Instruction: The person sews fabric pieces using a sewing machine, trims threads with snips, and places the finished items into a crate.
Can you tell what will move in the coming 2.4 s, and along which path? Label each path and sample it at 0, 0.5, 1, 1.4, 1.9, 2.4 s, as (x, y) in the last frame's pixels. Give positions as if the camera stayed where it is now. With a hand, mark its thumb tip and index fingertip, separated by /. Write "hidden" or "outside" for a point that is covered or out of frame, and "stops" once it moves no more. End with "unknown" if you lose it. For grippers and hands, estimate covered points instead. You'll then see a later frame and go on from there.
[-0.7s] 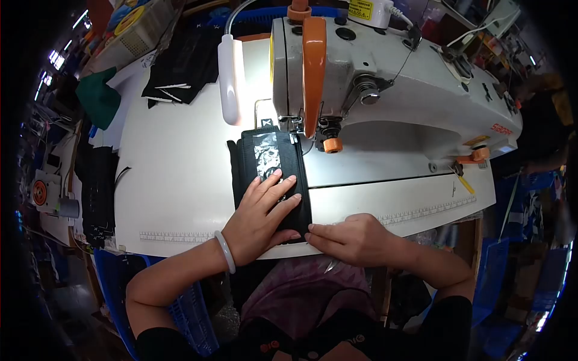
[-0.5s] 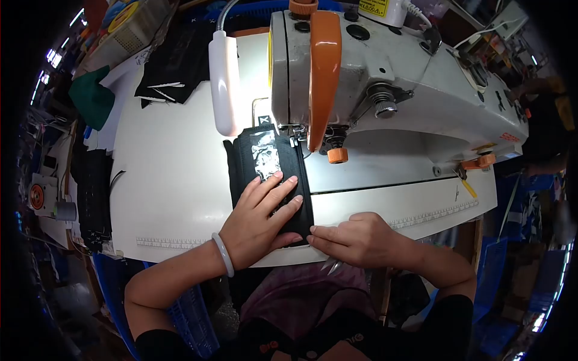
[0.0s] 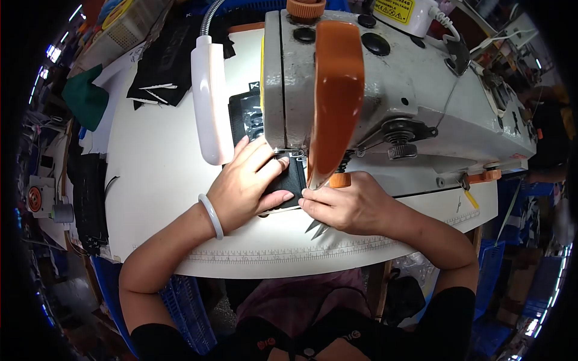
black fabric pouch with clear window: (266, 149) (261, 104) (240, 190) (235, 172) (240, 133) (268, 83)
metal thread snips: (320, 227) (316, 190) (321, 203) (320, 194) hidden hidden
left hand: (285, 199)/(282, 168) (275, 145)/(283, 117) (273, 203)/(287, 178) (274, 174)/(277, 158) (272, 146)/(270, 130) (283, 121)/(292, 102)
right hand: (314, 206)/(311, 203) (323, 177)/(303, 162) (321, 187)/(298, 183) (321, 181)/(298, 173) (488, 173)/(484, 168) (526, 149)/(518, 143)

